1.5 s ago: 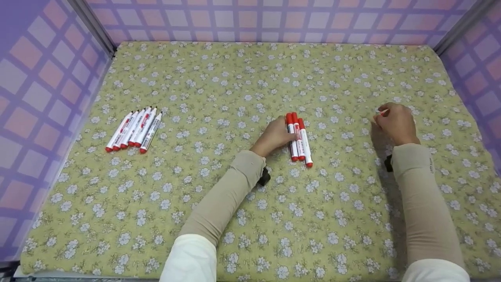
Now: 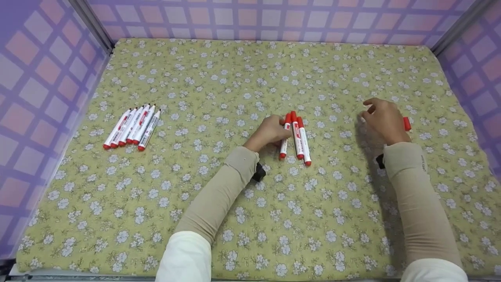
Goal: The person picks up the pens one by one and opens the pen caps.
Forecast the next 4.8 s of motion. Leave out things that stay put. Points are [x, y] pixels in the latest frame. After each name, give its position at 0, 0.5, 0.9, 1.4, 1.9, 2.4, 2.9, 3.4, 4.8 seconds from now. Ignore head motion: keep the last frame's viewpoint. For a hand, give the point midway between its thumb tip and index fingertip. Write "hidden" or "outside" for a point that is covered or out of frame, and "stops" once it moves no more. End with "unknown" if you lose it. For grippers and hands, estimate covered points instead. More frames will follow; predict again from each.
white marker with red end: [285, 138] [283, 131] [273, 127] [266, 124] [268, 119] [267, 116] stops
left hand: [287, 130] [284, 121] [281, 114] [277, 112] [276, 116] [275, 115] stops
right hand: [358, 106] [350, 104] [341, 103] [324, 102] [301, 108] [283, 114] [274, 116] [274, 117] [279, 116]

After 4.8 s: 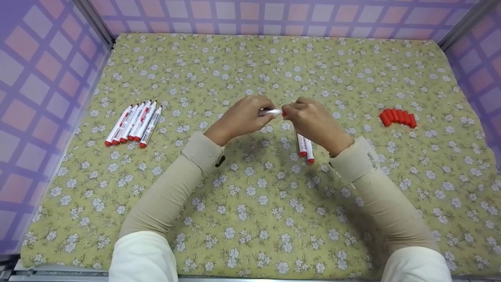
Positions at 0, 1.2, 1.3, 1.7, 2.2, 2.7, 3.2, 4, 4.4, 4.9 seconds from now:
white marker with red end: [269, 112] [232, 102] [226, 100] [202, 97] [176, 114] [162, 120] [157, 124] stops
red marker cap: [285, 113] [288, 112] [288, 112] [289, 113] [287, 114] [287, 115] [288, 116] [290, 116] [296, 113] [308, 110]
left hand: [274, 113] [236, 102] [231, 101] [205, 97] [181, 100] [167, 106] [160, 112] [160, 111] [164, 102] [191, 99]
right hand: [281, 113] [284, 112] [284, 112] [284, 111] [283, 113] [283, 114] [284, 116] [286, 115] [292, 112] [303, 110]

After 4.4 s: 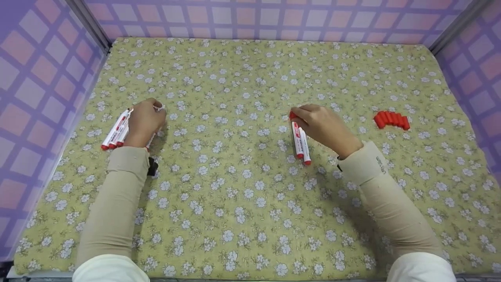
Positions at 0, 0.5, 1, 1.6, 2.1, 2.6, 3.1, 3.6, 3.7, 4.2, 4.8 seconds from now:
red marker cap: [293, 115] [304, 113] [321, 115] [354, 112] [369, 113] [375, 117] stops
left hand: [161, 105] [188, 102] [224, 109] [263, 119] [280, 123] [286, 123] [289, 123] stops
right hand: [289, 115] [299, 113] [316, 115] [345, 112] [363, 111] [368, 116] stops

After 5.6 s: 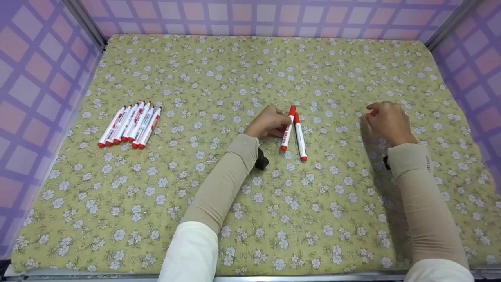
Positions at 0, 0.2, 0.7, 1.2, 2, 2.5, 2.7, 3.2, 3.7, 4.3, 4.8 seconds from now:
white marker with red end: [288, 129] [286, 127] [276, 122] [273, 118] [271, 118] [269, 120] [269, 121] [270, 120] [271, 120] [264, 118] [249, 112]
red marker cap: [292, 110] [293, 108] [297, 111] [291, 114] [288, 118] [281, 121] [280, 123] [280, 123] [280, 122] [284, 119] [286, 119]
left hand: [288, 121] [288, 118] [284, 113] [279, 113] [277, 117] [275, 119] [274, 120] [277, 120] [275, 122] [266, 119] [252, 113]
right hand: [363, 109] [359, 108] [341, 107] [316, 107] [281, 116] [274, 121] [274, 122] [275, 121] [276, 122] [280, 119] [282, 120]

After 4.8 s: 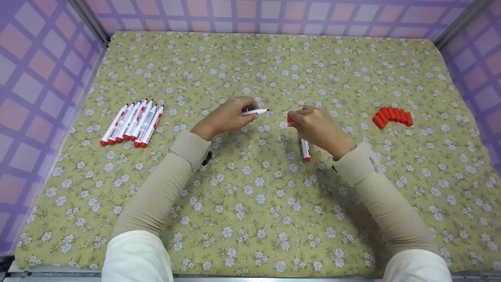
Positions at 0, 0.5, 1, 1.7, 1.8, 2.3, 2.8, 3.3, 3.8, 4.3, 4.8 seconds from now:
white marker with red end: [252, 112] [230, 107] [201, 104] [175, 107] [174, 107] [166, 114] [162, 123] stops
red marker cap: [290, 119] [291, 121] [291, 122] [291, 123] [292, 123] [292, 123] [292, 123] [293, 123] [298, 121] [312, 117] [332, 112]
left hand: [256, 112] [233, 105] [202, 103] [175, 104] [173, 104] [165, 110] [160, 113] [159, 114] [164, 105] [185, 103] [218, 107]
right hand: [286, 120] [287, 122] [287, 123] [288, 124] [288, 124] [289, 125] [289, 126] [289, 126] [293, 122] [307, 116] [326, 111]

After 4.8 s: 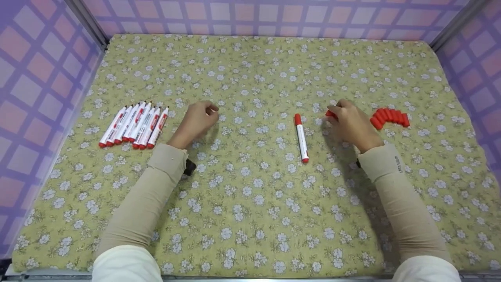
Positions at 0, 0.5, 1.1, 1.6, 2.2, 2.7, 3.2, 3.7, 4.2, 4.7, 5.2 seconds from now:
white marker with red cap: [301, 139] [301, 139] [301, 139] [301, 139] [303, 137] [300, 137] [292, 138] [292, 135] [300, 119] [295, 126] [284, 124]
red marker cap: [330, 114] [350, 111] [363, 115] [366, 119] [368, 120] [367, 120] hidden hidden hidden [369, 123] [369, 123]
left hand: [217, 109] [252, 117] [284, 124] [295, 125] [298, 127] [298, 129] [297, 128] [295, 126] [301, 119] [301, 128] [291, 125]
right hand: [324, 112] [343, 114] [355, 116] [360, 119] [363, 117] [363, 115] [359, 113] [349, 109] [330, 111] [309, 122] [292, 128]

